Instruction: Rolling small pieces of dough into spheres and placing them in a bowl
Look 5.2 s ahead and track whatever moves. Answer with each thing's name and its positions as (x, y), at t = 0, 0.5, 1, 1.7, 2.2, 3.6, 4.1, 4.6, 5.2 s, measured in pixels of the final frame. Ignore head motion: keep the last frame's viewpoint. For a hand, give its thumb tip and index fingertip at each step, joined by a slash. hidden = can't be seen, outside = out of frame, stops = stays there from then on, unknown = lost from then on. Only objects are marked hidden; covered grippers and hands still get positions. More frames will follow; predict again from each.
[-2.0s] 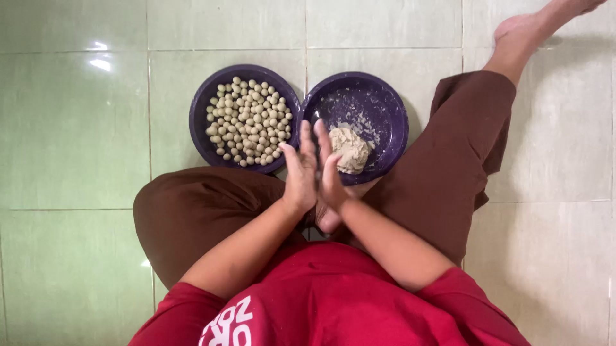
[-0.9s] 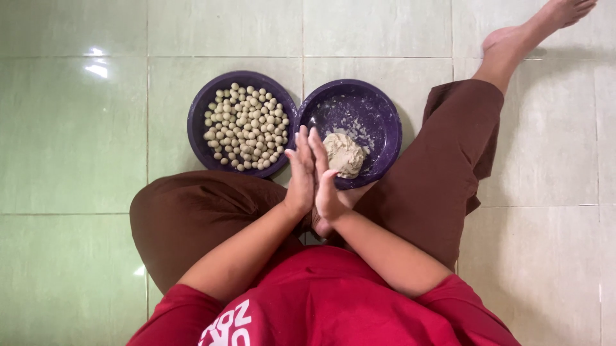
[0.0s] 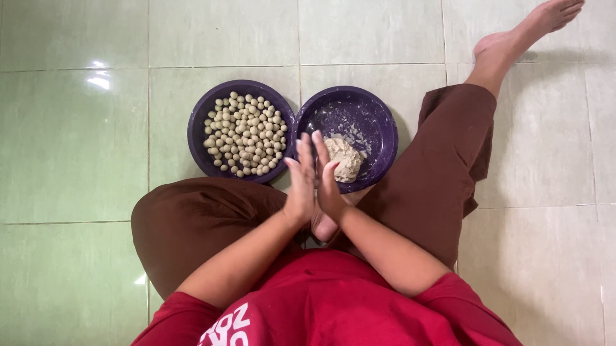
left hand: (296, 159)/(307, 136) (305, 161)/(309, 139) (295, 153)/(305, 130) (302, 159)/(318, 139) (298, 147)/(330, 152) (256, 175)/(239, 170) (258, 169)/(238, 166) (266, 156)/(254, 158) (266, 137)/(293, 140)
right hand: (340, 165)/(315, 133) (338, 176)/(313, 142) (339, 181)/(309, 138) (345, 172)/(323, 128) (303, 150)/(313, 124) (336, 166)/(339, 142) (327, 161)/(326, 150) (329, 159)/(334, 155) (295, 200)/(291, 193)

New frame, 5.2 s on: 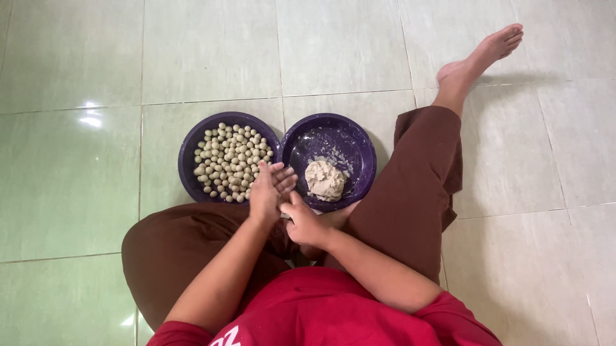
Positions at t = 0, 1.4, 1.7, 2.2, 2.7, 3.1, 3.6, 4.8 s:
left hand: (255, 163)/(280, 165) (282, 176)/(297, 166) (284, 178)/(296, 165) (267, 179)/(283, 159) (281, 185)/(290, 173) (291, 188)/(291, 164) (297, 185)/(289, 162) (284, 196)/(291, 162)
right hand: (285, 222)/(281, 215) (306, 199)/(283, 168) (305, 211)/(278, 173) (322, 185)/(297, 152) (318, 189)/(295, 156) (314, 194)/(292, 160) (322, 197)/(297, 159) (329, 195)/(300, 151)

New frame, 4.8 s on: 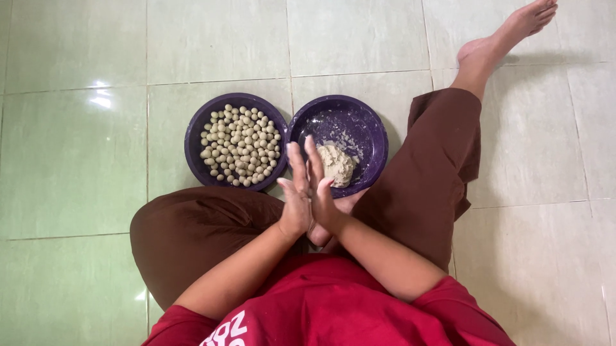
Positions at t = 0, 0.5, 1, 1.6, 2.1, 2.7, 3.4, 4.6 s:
left hand: (288, 182)/(296, 147) (294, 171)/(298, 143) (302, 170)/(292, 150) (284, 156)/(296, 167) (217, 139)/(223, 139) (240, 142)/(246, 143) (271, 147)/(281, 148) (267, 152)/(288, 155)
right hand: (334, 183)/(306, 136) (329, 190)/(306, 148) (321, 189)/(302, 151) (306, 156)/(310, 132) (335, 169)/(338, 150) (328, 166)/(330, 158) (321, 173)/(319, 161) (331, 168)/(334, 168)

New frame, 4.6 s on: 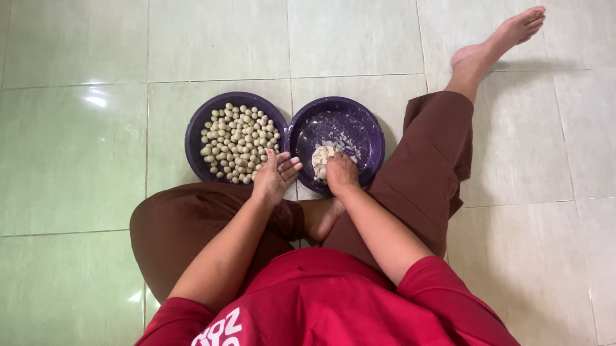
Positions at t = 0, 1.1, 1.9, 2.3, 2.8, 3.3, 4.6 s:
left hand: (267, 150)/(288, 154) (287, 157)/(296, 153) (289, 156)/(311, 152) (293, 155)/(313, 152) (295, 158)/(314, 155) (297, 158)/(315, 154) (291, 154)/(308, 148)
right hand: (330, 168)/(332, 168) (303, 178)/(301, 181) (303, 207)/(284, 163) (317, 192)/(292, 152) (328, 170)/(308, 146) (334, 162)/(312, 136) (322, 179)/(297, 149)

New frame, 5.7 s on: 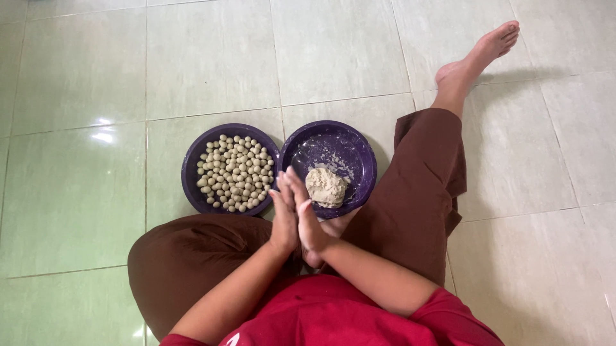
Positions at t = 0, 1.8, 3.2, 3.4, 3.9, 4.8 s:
left hand: (275, 183)/(292, 173) (276, 189)/(290, 174) (268, 191)/(281, 175) (276, 194)/(285, 176) (273, 190)/(279, 176) (276, 193)/(285, 177)

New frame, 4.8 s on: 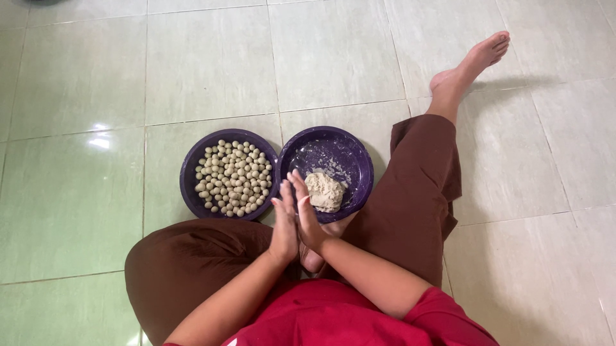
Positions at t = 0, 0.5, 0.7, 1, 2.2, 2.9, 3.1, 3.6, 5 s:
small piece of dough: hidden hidden hidden hidden hidden hidden (318, 181) (293, 186) hidden
left hand: (276, 196)/(285, 181) (273, 188)/(296, 190) (222, 171)/(240, 175) (191, 170)/(206, 174) (223, 173)/(230, 173) (228, 174)/(236, 174) (230, 175)/(237, 176) (262, 174)/(284, 167) (279, 198)/(285, 178)

